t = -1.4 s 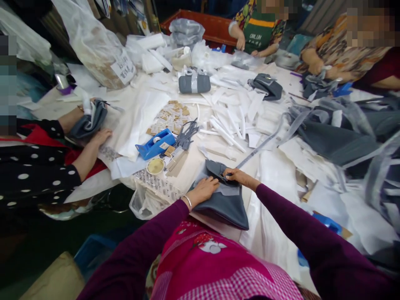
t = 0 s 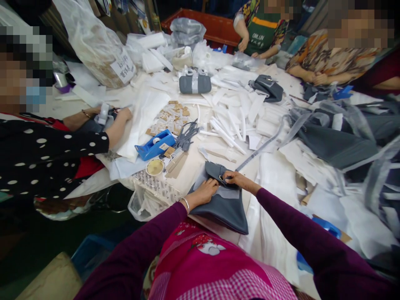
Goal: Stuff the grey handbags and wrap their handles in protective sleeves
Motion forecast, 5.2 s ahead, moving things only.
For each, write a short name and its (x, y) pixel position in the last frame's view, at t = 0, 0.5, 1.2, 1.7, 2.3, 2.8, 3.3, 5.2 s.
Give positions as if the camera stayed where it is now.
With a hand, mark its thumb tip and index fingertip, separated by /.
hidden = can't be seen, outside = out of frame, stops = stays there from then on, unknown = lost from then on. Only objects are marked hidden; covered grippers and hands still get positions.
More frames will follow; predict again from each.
left hand: (213, 191)/(221, 189) (212, 195)/(221, 192) (212, 198)/(215, 199) (209, 194)/(208, 199) (206, 195)/(212, 196) (209, 197)/(211, 198) (208, 196)/(209, 198) (206, 188)/(212, 190)
right hand: (226, 182)/(225, 182) (224, 184)/(224, 186) (220, 189)/(219, 190) (214, 189)/(215, 189) (219, 185)/(217, 187) (221, 186)/(220, 188) (220, 187)/(223, 187) (214, 188)/(213, 189)

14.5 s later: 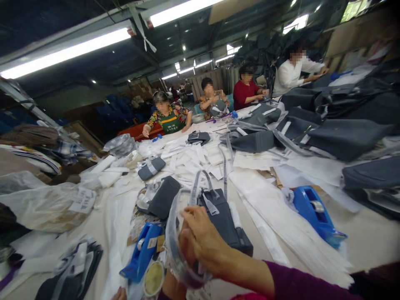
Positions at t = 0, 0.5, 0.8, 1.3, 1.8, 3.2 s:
grey handbag with gold zipper and sleeved straps: (222, 223) (209, 233) (213, 231) (215, 233) (215, 235) (216, 231)
right hand: (188, 231)/(183, 219) (210, 207)/(208, 206) (245, 194)/(245, 194) (214, 207)/(212, 197) (205, 200)/(205, 201) (225, 216)/(228, 210)

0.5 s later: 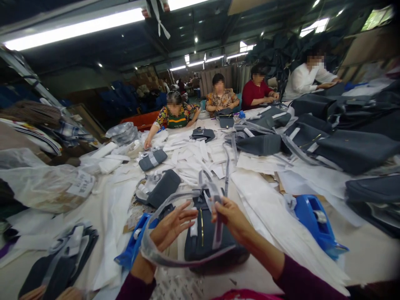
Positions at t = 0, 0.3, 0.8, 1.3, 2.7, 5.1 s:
grey handbag with gold zipper and sleeved straps: (211, 232) (213, 229) (213, 231) (213, 232) (214, 229) (212, 212)
left hand: (181, 209)/(192, 206) (169, 232)/(175, 242) (177, 209)/(179, 203) (200, 194)/(206, 190) (197, 224)/(190, 216) (205, 214)/(210, 211)
right hand: (215, 205)/(213, 204) (250, 196)/(249, 196) (214, 205)/(213, 195) (206, 197)/(205, 198) (226, 216)/(228, 210) (258, 149)/(258, 149)

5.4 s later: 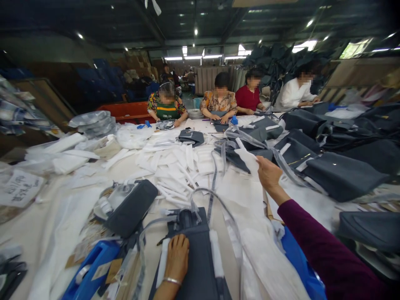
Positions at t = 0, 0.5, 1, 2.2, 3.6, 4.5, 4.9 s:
grey handbag with gold zipper and sleeved straps: (191, 262) (188, 271) (177, 297) outside (191, 276) (191, 271) (183, 286)
white padding sheet: (248, 158) (201, 210) (185, 256) (189, 261) (191, 251) (190, 254) (191, 249)
left hand: (185, 251)/(190, 248) (222, 272)/(213, 262) outside outside (215, 270)/(210, 244) (200, 264)/(200, 243) (217, 270)/(220, 259)
right hand: (258, 162)/(257, 160) (224, 224)/(211, 215) (188, 275)/(182, 273) outside/(161, 299) (219, 299)/outside (239, 237)/(238, 231) (219, 233)/(226, 213)

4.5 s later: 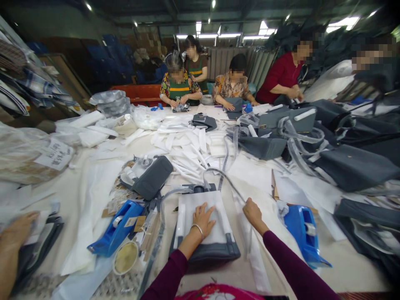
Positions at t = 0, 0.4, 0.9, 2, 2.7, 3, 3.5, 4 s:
grey handbag with gold zipper and sleeved straps: (204, 227) (203, 229) (209, 253) (220, 251) (221, 252) (224, 249) (223, 248) (222, 244)
left hand: (213, 222)/(213, 208) (234, 218)/(235, 214) (230, 268)/(240, 274) outside/(200, 294) (218, 198)/(221, 194) (213, 193)/(216, 189) (227, 210)/(222, 206) (232, 210)/(228, 203)
right hand: (247, 207)/(246, 203) (236, 193)/(241, 182) (221, 194)/(220, 198) (213, 174)/(212, 180) (233, 257)/(220, 241) (229, 261)/(217, 241) (236, 240)/(227, 230) (223, 208)/(226, 216)

